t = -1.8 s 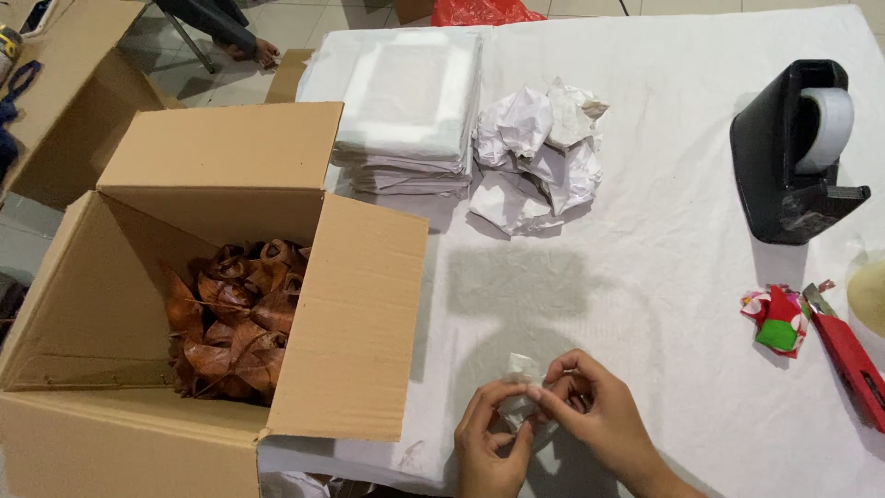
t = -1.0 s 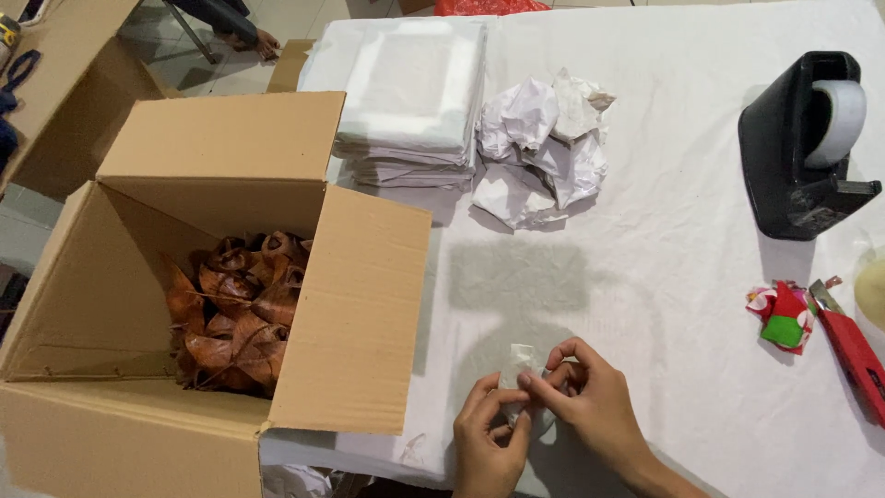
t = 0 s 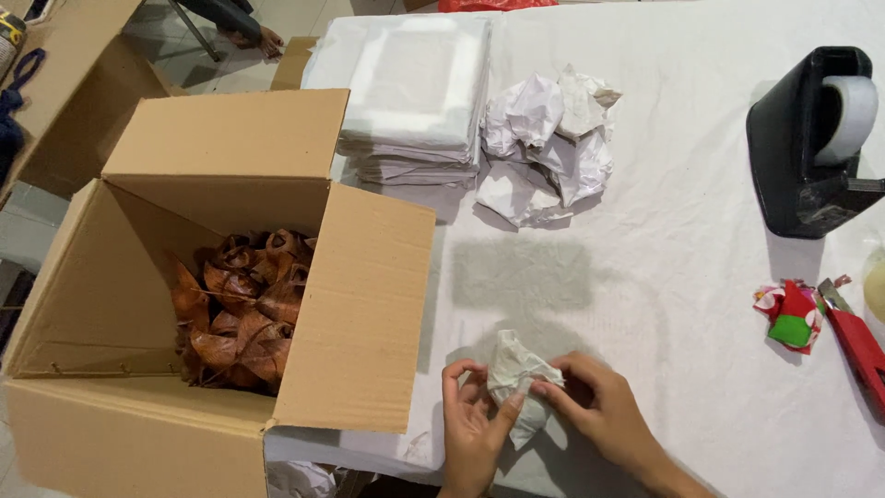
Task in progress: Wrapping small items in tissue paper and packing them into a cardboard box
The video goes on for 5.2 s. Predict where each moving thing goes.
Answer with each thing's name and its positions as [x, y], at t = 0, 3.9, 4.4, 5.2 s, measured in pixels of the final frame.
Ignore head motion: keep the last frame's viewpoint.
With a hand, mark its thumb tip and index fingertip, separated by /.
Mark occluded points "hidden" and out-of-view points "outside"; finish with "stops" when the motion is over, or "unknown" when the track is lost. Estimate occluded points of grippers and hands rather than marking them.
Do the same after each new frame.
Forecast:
brown leather piece: hidden [235, 285] [177, 231] [535, 360]
red and green patterned cloth: [790, 315] hidden hidden [611, 356]
left hand: [517, 395]/[480, 370] [271, 313]/[252, 272] [160, 242]/[132, 254] [518, 379]/[503, 390]

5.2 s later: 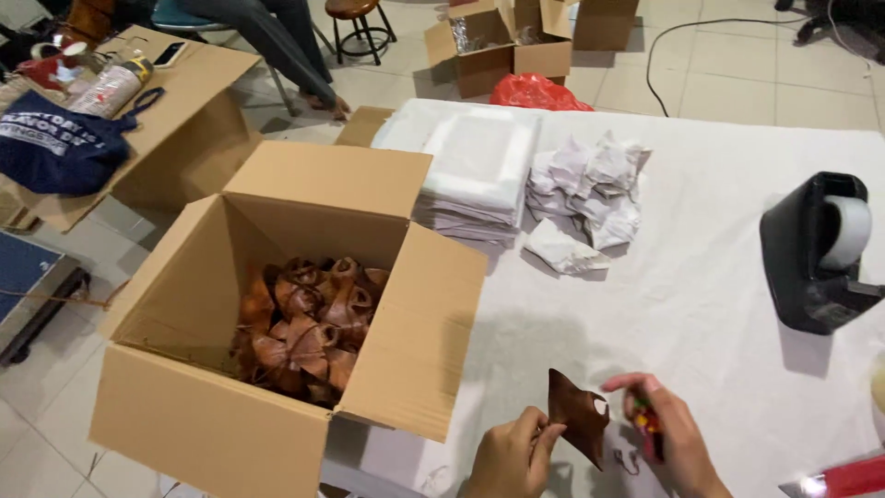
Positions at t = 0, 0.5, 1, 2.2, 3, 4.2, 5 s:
brown leather piece: [577, 414] [618, 389] [583, 396] [572, 378] [578, 395] [573, 381] [565, 379]
red and green patterned cloth: [647, 422] [664, 402] [625, 427] [588, 354] [610, 388] [594, 366] [583, 382]
left hand: [559, 429]/[543, 439] [531, 427]/[530, 438] [499, 377]/[497, 353] [554, 409]/[571, 397] [529, 410]/[562, 394] [565, 406]/[573, 381] [576, 405]/[571, 377]
right hand: [641, 380]/[603, 393] [622, 381]/[620, 402] [598, 392]/[606, 411] [581, 404]/[573, 362] [595, 438]/[588, 398] [571, 419]/[581, 369] [596, 396]/[586, 378]

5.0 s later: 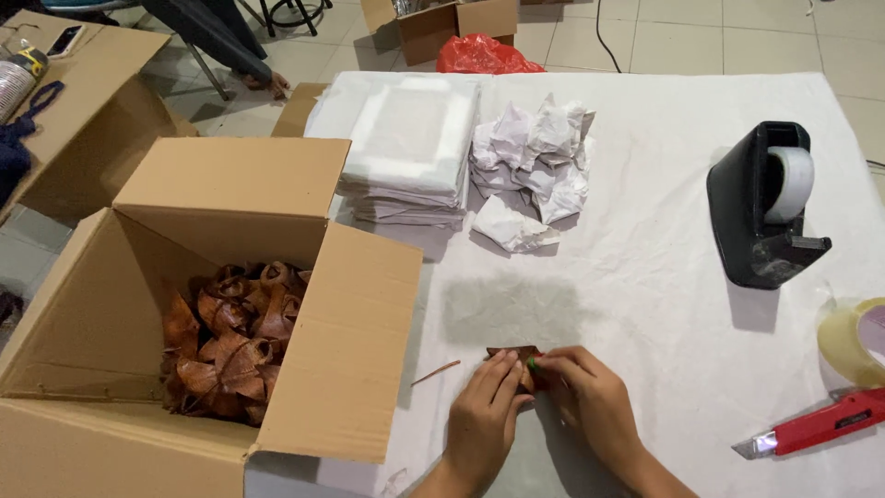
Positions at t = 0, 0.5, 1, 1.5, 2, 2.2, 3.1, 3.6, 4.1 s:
brown leather piece: [517, 365] [518, 366] [522, 366] [523, 359] [533, 370] [538, 376] stops
red and green patterned cloth: [536, 365] [550, 348] [556, 372] [543, 366] [555, 400] hidden hidden [549, 386] hidden
left hand: [529, 391]/[522, 363] [529, 391]/[521, 364] [526, 394]/[525, 367] [528, 396]/[525, 368] [501, 401]/[528, 373] [497, 405]/[529, 374] [528, 394]/[528, 381] [515, 388]/[533, 367] [539, 399]/[536, 364]
right hand: [550, 377]/[539, 361] [554, 376]/[541, 352] [551, 395]/[538, 382] [552, 384]/[540, 373] [570, 424]/[546, 399] [573, 433]/[550, 422] [539, 352]/[534, 352] [558, 387]/[548, 387] [554, 366]/[546, 354]

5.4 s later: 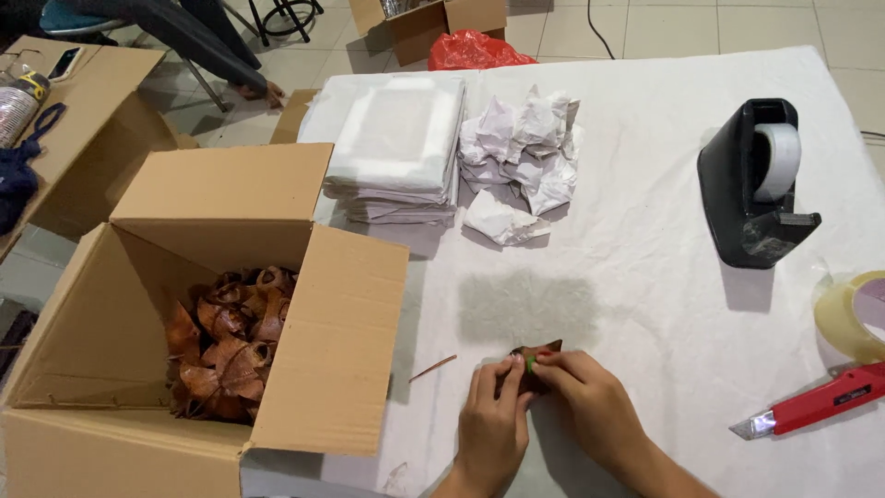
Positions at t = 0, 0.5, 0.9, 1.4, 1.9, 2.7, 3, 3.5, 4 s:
red and green patterned cloth: [534, 364] [536, 363] [525, 349] [544, 371] [549, 357] [552, 345] [550, 352] [541, 374] [525, 349]
right hand: [549, 386]/[537, 361] [549, 374]/[536, 362] [541, 376]/[529, 348] [569, 393]/[547, 367] [561, 375]/[553, 354] [564, 364]/[553, 343] [555, 359]/[550, 359] [549, 382]/[539, 365] [535, 364]/[525, 342]

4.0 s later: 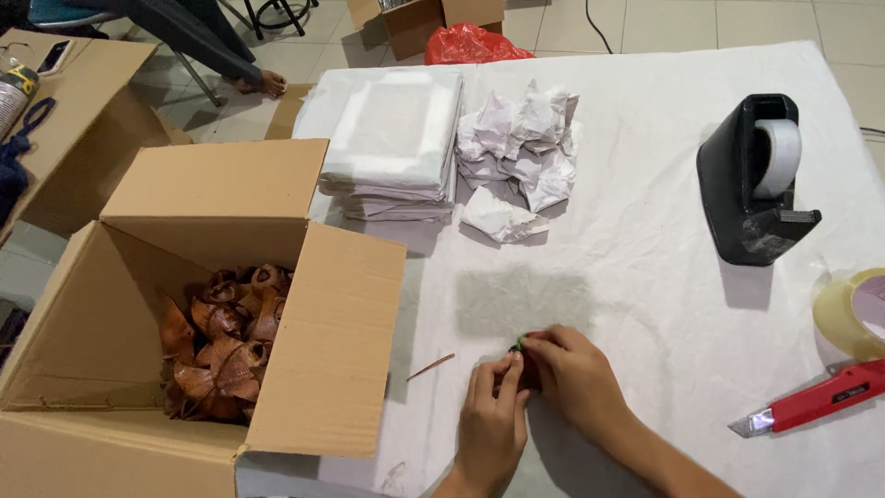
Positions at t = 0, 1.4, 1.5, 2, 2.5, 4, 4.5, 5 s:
red and green patterned cloth: [524, 347] [540, 377] [541, 372] [550, 356] [542, 375] hidden [566, 366] [546, 360]
left hand: [521, 389]/[519, 353] [524, 386]/[519, 359] [527, 386]/[520, 360] [530, 386]/[520, 360] [529, 384]/[522, 359] [526, 382]/[524, 353] [534, 377]/[522, 348] [535, 380]/[521, 345]
right hand: [535, 362]/[525, 340] [553, 388]/[538, 372] [558, 382]/[540, 366] [563, 372]/[548, 353] [557, 387]/[541, 369] [573, 356]/[560, 339] [570, 386]/[564, 364] [559, 372]/[546, 359]

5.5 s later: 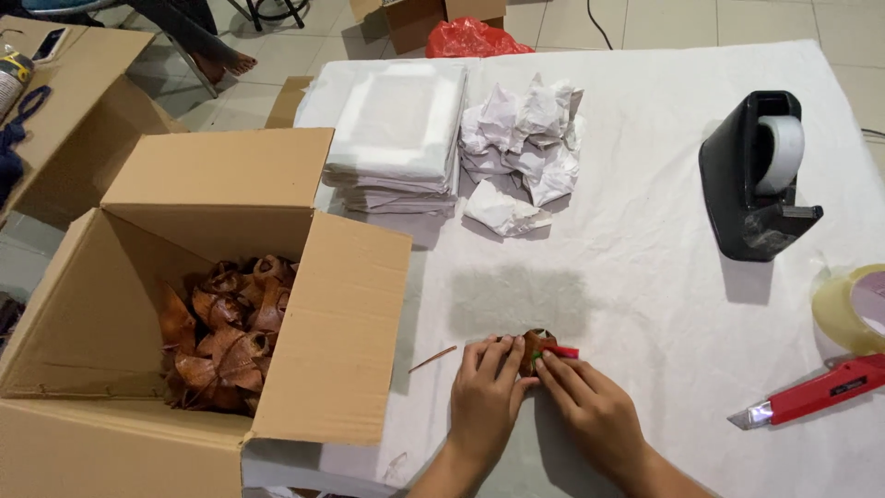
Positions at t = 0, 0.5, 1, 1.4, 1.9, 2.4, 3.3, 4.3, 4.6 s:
brown leather piece: [536, 350] [536, 352] [535, 350] [542, 349] [543, 351] [546, 354] [546, 366] [541, 380] [545, 368]
red and green patterned cloth: [556, 356] [561, 331] [559, 337] [554, 365] [559, 374] [534, 433] [580, 443] [522, 344] [536, 318]
left hand: [537, 375]/[520, 337] [542, 379]/[521, 337] [544, 373]/[521, 339] [541, 365]/[519, 338] [540, 366]/[520, 336] [543, 364]/[522, 339] [528, 368]/[534, 351] [523, 369]/[519, 375] [525, 369]/[526, 367]
right hand: [557, 378]/[539, 363] [565, 359]/[550, 330] [555, 372]/[542, 349] [552, 396]/[541, 378] [562, 406]/[542, 379] [551, 439]/[534, 422] [600, 434]/[570, 436] [536, 351]/[522, 336] [549, 323]/[535, 303]

